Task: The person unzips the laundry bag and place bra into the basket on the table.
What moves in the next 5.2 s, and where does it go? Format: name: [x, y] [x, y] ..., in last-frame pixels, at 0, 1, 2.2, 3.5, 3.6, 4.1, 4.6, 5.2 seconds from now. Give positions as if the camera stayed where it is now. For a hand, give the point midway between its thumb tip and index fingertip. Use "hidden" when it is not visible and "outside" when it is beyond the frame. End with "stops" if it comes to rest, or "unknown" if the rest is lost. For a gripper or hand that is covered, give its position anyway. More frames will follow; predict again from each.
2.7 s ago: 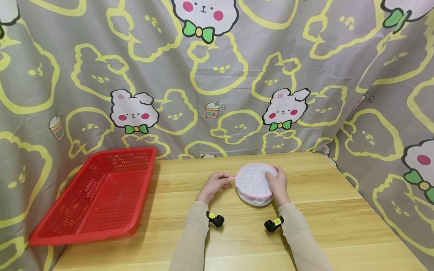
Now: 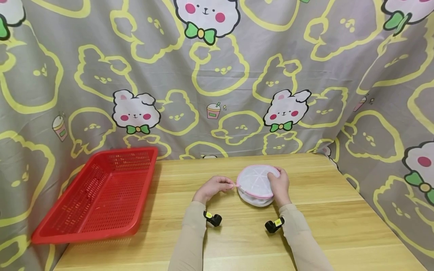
left hand: [234, 188] [234, 185] [229, 175] [227, 172] [227, 172] [222, 171] [222, 167] [237, 167]

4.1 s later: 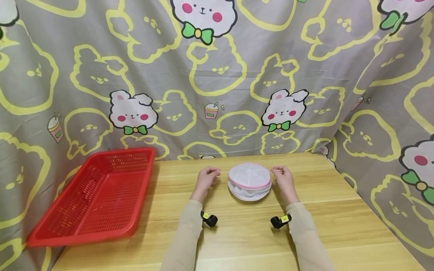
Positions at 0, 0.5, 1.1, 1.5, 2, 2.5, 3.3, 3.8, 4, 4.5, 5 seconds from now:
left hand: [220, 171] [220, 167] [235, 168] [246, 172] [255, 183] [254, 185] [250, 192] [249, 192] [249, 192] [249, 189] [248, 185]
right hand: [275, 169] [278, 169] [275, 179] [271, 182] [269, 183] stops

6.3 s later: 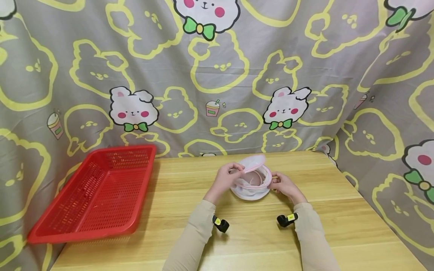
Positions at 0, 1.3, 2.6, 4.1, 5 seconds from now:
left hand: [244, 173] [221, 159] [206, 162] [193, 168] [187, 162]

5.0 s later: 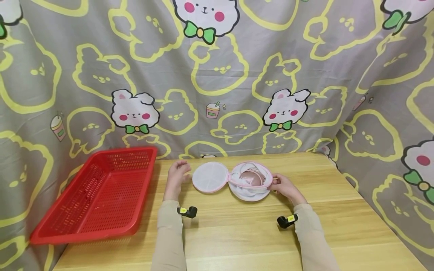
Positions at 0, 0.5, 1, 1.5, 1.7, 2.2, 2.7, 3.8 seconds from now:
left hand: [187, 163] [195, 158] [214, 165] [228, 176] [229, 179] [232, 184] stops

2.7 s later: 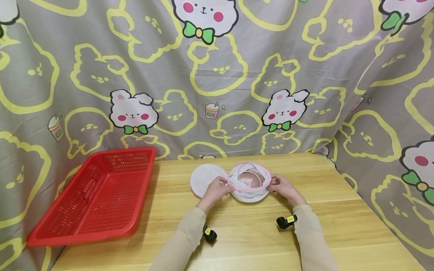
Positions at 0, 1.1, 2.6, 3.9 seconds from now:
left hand: [232, 187] [232, 187] [230, 179] [255, 175]

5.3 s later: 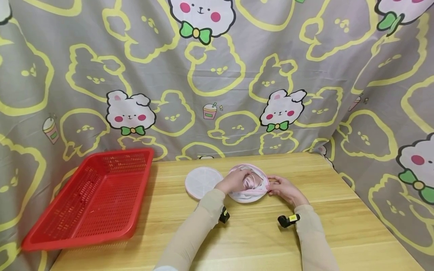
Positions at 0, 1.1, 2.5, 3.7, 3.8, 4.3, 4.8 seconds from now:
pink satin bra: [250, 181] [247, 174] [225, 157] [207, 146] [205, 144] [195, 139] [189, 137]
left hand: [249, 181] [242, 172] [219, 156] [200, 143] [198, 143] [189, 136] [183, 134]

